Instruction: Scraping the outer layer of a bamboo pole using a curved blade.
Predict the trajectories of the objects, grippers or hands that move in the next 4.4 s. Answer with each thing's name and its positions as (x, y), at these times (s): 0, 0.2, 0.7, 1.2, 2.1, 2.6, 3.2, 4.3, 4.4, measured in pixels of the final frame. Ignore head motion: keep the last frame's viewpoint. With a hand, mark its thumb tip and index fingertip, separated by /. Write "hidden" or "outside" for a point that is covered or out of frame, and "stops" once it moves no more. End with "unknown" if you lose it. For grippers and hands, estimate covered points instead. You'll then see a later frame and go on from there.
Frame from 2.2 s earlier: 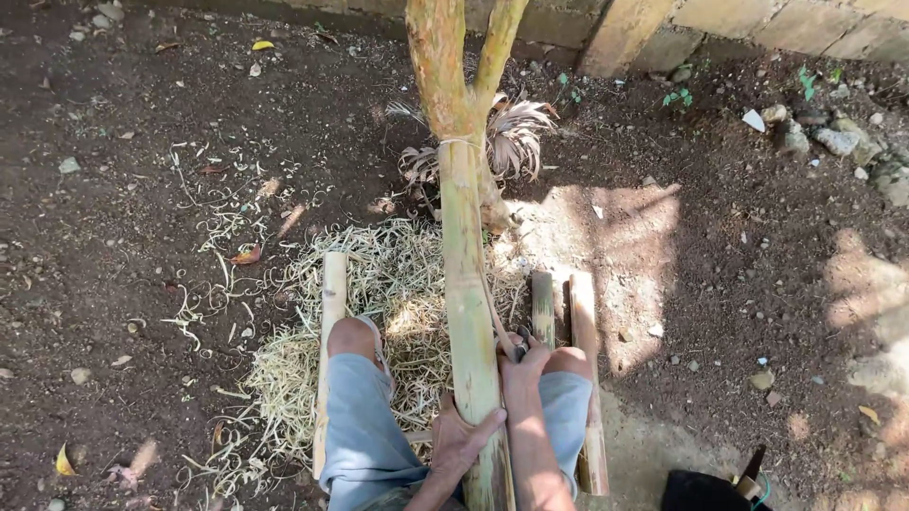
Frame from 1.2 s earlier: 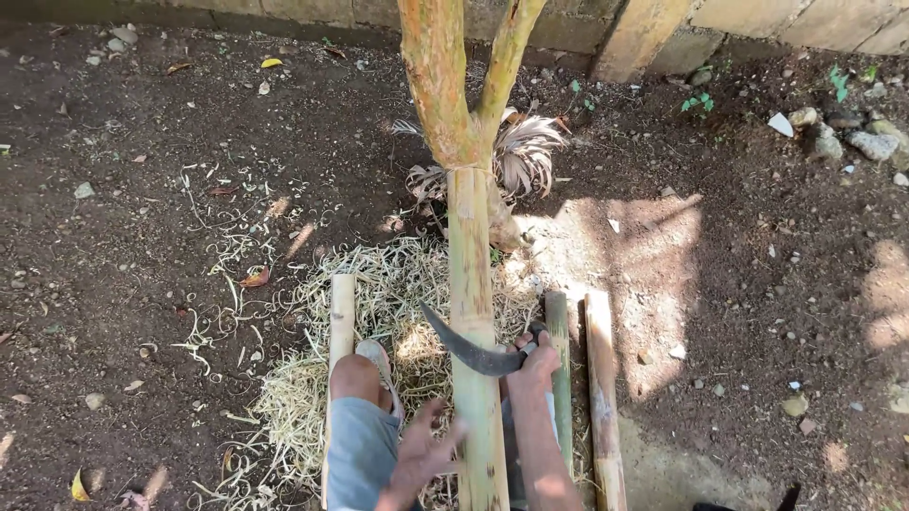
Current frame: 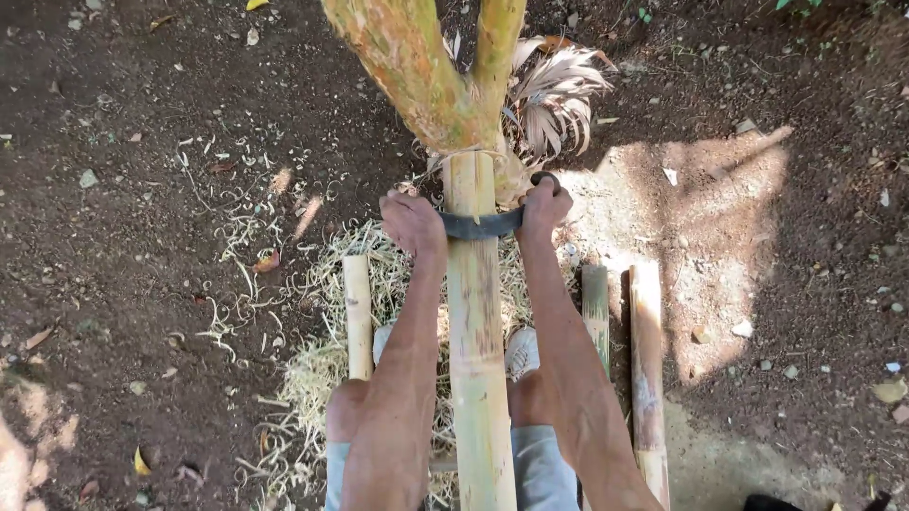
curved dark sickle blade: (481, 226) (481, 224) (483, 237) (488, 170) (478, 265) (473, 223) (473, 187) (472, 277) (471, 263)
left hand: (396, 194)/(409, 208) (393, 196)/(409, 210) (392, 203)/(406, 215) (394, 136)/(407, 148) (394, 233)/(404, 242) (387, 200)/(400, 213) (386, 157)/(403, 174) (393, 252)/(410, 257) (387, 238)/(409, 250)
right hand: (546, 178)/(540, 179) (544, 175)/(537, 178) (544, 185)/(540, 184) (539, 125)/(538, 122) (547, 210)/(547, 208) (536, 167)/(525, 168) (531, 142)/(531, 140) (539, 219)/(542, 216) (540, 204)/(543, 203)

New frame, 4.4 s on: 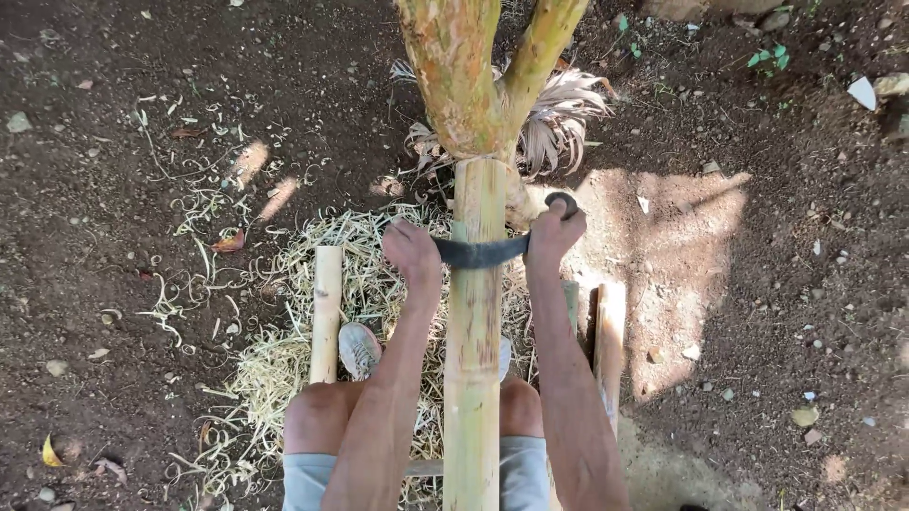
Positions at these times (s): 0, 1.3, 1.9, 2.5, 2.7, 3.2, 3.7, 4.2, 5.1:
curved dark sickle blade: (481, 254) (499, 276) (502, 246) (508, 182) (508, 179) (505, 256) (514, 248) (516, 177) (519, 297)
left hand: (398, 217)/(418, 234) (420, 236)/(436, 253) (424, 214)/(440, 229) (428, 148)/(438, 165) (430, 153)/(443, 165) (425, 223)/(439, 236) (435, 225)/(451, 233) (434, 151)/(451, 166) (438, 267)/(455, 279)
right hand: (559, 202)/(560, 202) (572, 228)/(573, 226) (578, 193)/(580, 193) (574, 138)/(570, 144) (577, 132)/(572, 139) (578, 201)/(579, 198) (589, 187)/(591, 187) (588, 126)/(592, 126) (594, 237)/(594, 234)

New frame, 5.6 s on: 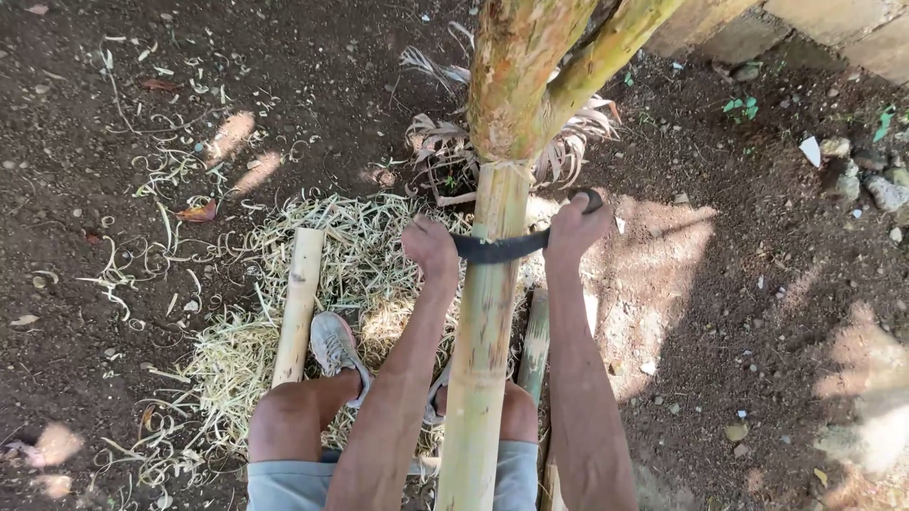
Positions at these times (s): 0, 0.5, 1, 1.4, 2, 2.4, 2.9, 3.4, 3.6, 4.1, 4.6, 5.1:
curved dark sickle blade: (500, 250) (502, 205) (506, 174) (497, 209) (497, 259) (498, 215) (500, 187) (502, 171) (497, 173) (445, 316) (444, 376) (443, 379)
long pale green bamboo pole: (481, 341) (481, 341) (481, 341) (481, 341) (481, 341) (481, 341) (481, 341) (481, 341) (481, 341) (481, 341) (472, 369) (468, 361)
left hand: (420, 216)/(438, 230) (420, 174)/(439, 193) (437, 142)/(445, 150) (419, 172)/(434, 182) (417, 231)/(434, 241) (415, 187)/(433, 202) (420, 154)/(433, 168) (431, 129)/(432, 148) (423, 133)/(425, 148) (364, 277)/(380, 293) (449, 503)/(461, 480) outside/(455, 480)
right hand: (581, 195)/(584, 198) (580, 152)/(585, 155) (579, 126)/(585, 126) (580, 158)/(581, 156) (582, 197)/(588, 196) (580, 154)/(582, 160) (586, 132)/(592, 138) (586, 133)/(589, 135) (583, 135)/(584, 135) (528, 255)/(533, 247) (532, 327)/(529, 322) (528, 330)/(521, 325)

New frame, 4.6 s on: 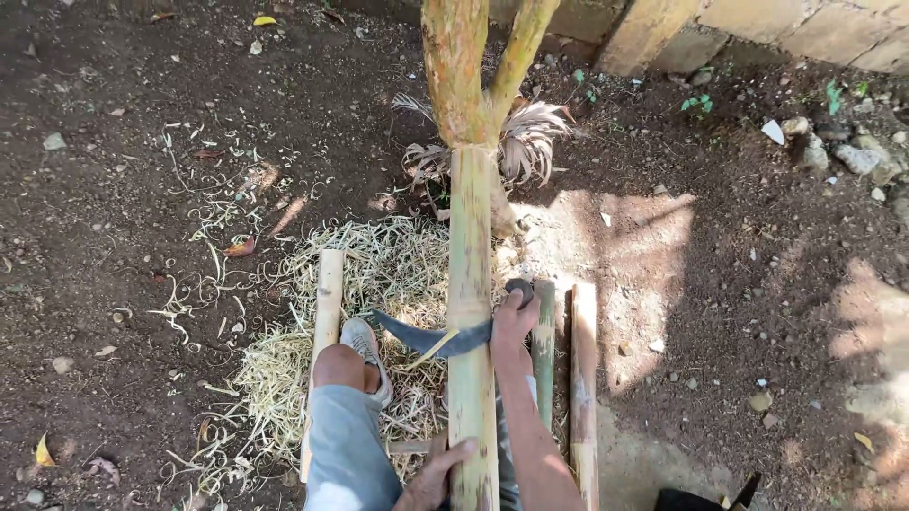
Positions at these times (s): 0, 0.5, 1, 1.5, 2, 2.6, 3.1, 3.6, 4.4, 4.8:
curved dark sickle blade: (450, 343) (452, 350) (447, 345) (465, 324) (456, 287) (461, 223) (463, 210) (466, 190) (461, 187) (458, 222)
left hand: (465, 440)/(478, 431) (500, 443)/(470, 426) (499, 442)/(465, 421) (423, 372)/(415, 362) (404, 257)/(415, 268) (403, 177)/(398, 185) (401, 166)/(406, 180) (405, 144)/(410, 161) (403, 143)/(406, 159) (396, 187)/(405, 205)
right hand: (517, 289)/(516, 288) (516, 295)/(511, 294) (510, 294)/(503, 296) (524, 303)/(518, 294) (523, 253)/(518, 252) (513, 202)/(510, 202) (517, 179)/(511, 182) (517, 163)/(513, 166) (519, 159)/(511, 162) (520, 183)/(519, 187)

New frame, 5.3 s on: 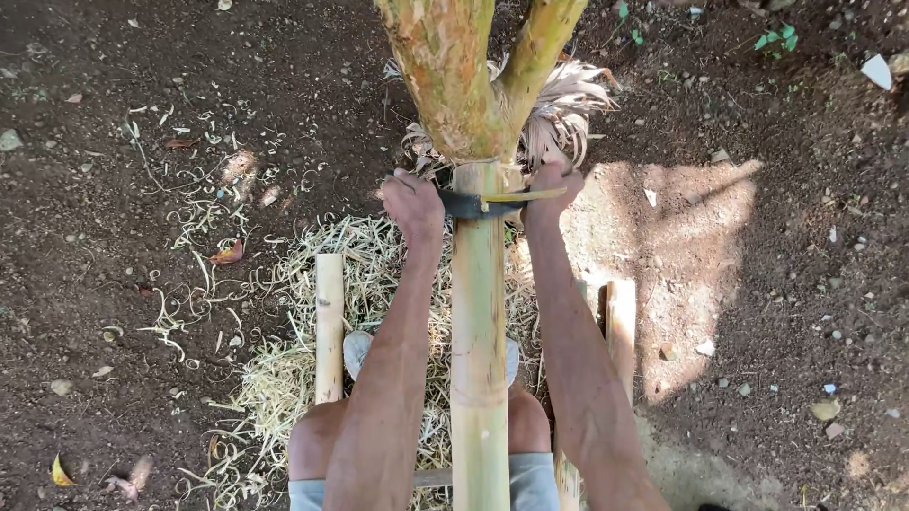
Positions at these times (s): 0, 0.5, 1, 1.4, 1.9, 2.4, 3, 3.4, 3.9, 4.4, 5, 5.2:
curved dark sickle blade: (481, 206) (482, 192) (480, 292) (480, 255) (483, 195) (486, 203) (487, 282) (482, 225) (482, 191) (482, 250) (483, 190) (485, 223)
left hand: (402, 169)/(411, 189) (400, 158)/(412, 181) (401, 257)/(413, 271) (401, 223)/(413, 242) (403, 171)/(418, 191) (406, 171)/(420, 195) (410, 252)/(428, 267) (405, 200)/(421, 218) (403, 164)/(416, 185) (401, 210)/(417, 223) (411, 171)/(418, 190) (404, 186)/(413, 201)
right hand: (556, 159)/(553, 158) (554, 147)/(558, 159) (558, 239)/(560, 240) (558, 203)/(555, 207) (556, 145)/(548, 158) (567, 165)/(561, 175) (571, 223)/(573, 226) (563, 163)/(568, 165) (553, 145)/(554, 145) (559, 197)/(557, 200) (551, 150)/(550, 158) (558, 173)/(552, 172)

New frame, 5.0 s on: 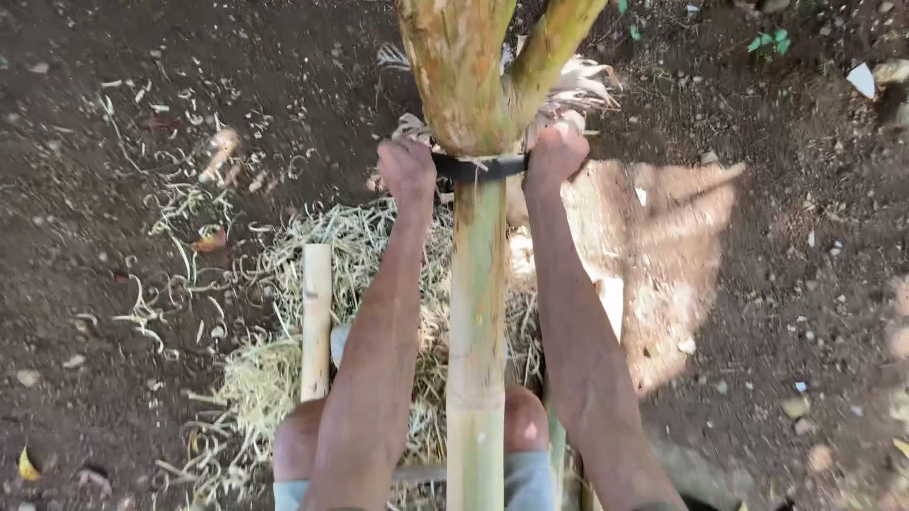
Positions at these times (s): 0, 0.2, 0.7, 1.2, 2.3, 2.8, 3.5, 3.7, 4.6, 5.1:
curved dark sickle blade: (479, 169) (481, 203) (478, 210) (471, 171) (493, 379) (489, 384) (474, 315) (471, 267) (478, 174) (475, 158)
long pale green bamboo pole: (477, 343) (477, 343) (477, 343) (477, 343) (481, 345) (481, 337) (461, 329) stops
left hand: (404, 147)/(411, 168) (398, 162)/(406, 179) (401, 180)/(415, 199) (395, 145)/(409, 164) (484, 454)/(468, 393) (513, 448)/(476, 407) (407, 292)/(408, 300) (391, 219)/(399, 231) (393, 132)/(408, 157) (396, 119)/(396, 132)
right hand: (551, 129)/(549, 137) (557, 153)/(551, 152) (562, 146)/(562, 149) (543, 117)/(557, 120) (566, 338)/(560, 332) (570, 340)/(562, 343) (554, 268)/(550, 266) (551, 224)/(548, 225) (546, 128)/(545, 130) (546, 115)/(548, 116)

